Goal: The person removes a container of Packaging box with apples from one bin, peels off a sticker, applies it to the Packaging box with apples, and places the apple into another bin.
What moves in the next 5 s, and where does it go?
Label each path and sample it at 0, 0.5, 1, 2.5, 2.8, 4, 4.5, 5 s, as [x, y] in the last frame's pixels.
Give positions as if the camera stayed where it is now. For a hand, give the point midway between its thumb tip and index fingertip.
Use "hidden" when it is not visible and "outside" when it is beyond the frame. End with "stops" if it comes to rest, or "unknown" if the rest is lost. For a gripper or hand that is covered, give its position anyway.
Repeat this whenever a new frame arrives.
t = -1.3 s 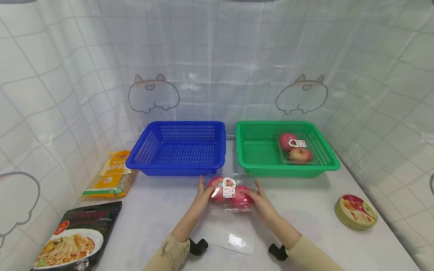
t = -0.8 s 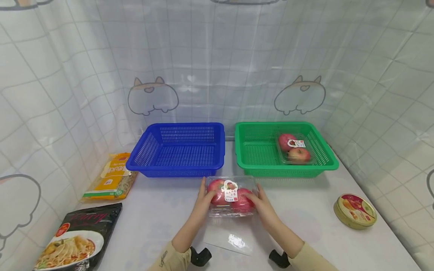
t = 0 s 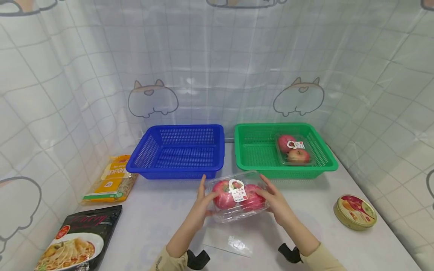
clear plastic box of two red apples: [238, 196] [244, 200] [248, 200] [240, 175] [241, 173] [263, 145] stops
left hand: [204, 186] [210, 187] [217, 188] [215, 174] [216, 171] [227, 160] [233, 163] [235, 162]
right hand: [254, 183] [256, 181] [258, 177] [257, 172] [257, 172] [279, 143] [276, 141] [273, 143]

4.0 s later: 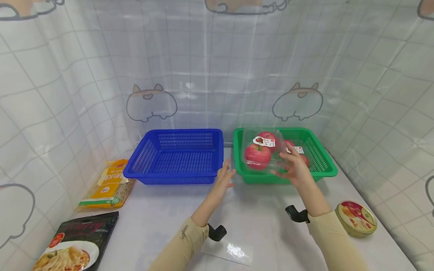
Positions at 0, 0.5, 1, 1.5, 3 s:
clear plastic box of two red apples: [262, 150] [261, 148] [260, 150] [259, 152] [256, 157]
left hand: [226, 165] [233, 167] stops
right hand: [279, 148] [275, 146] [272, 147] [271, 148] [266, 156]

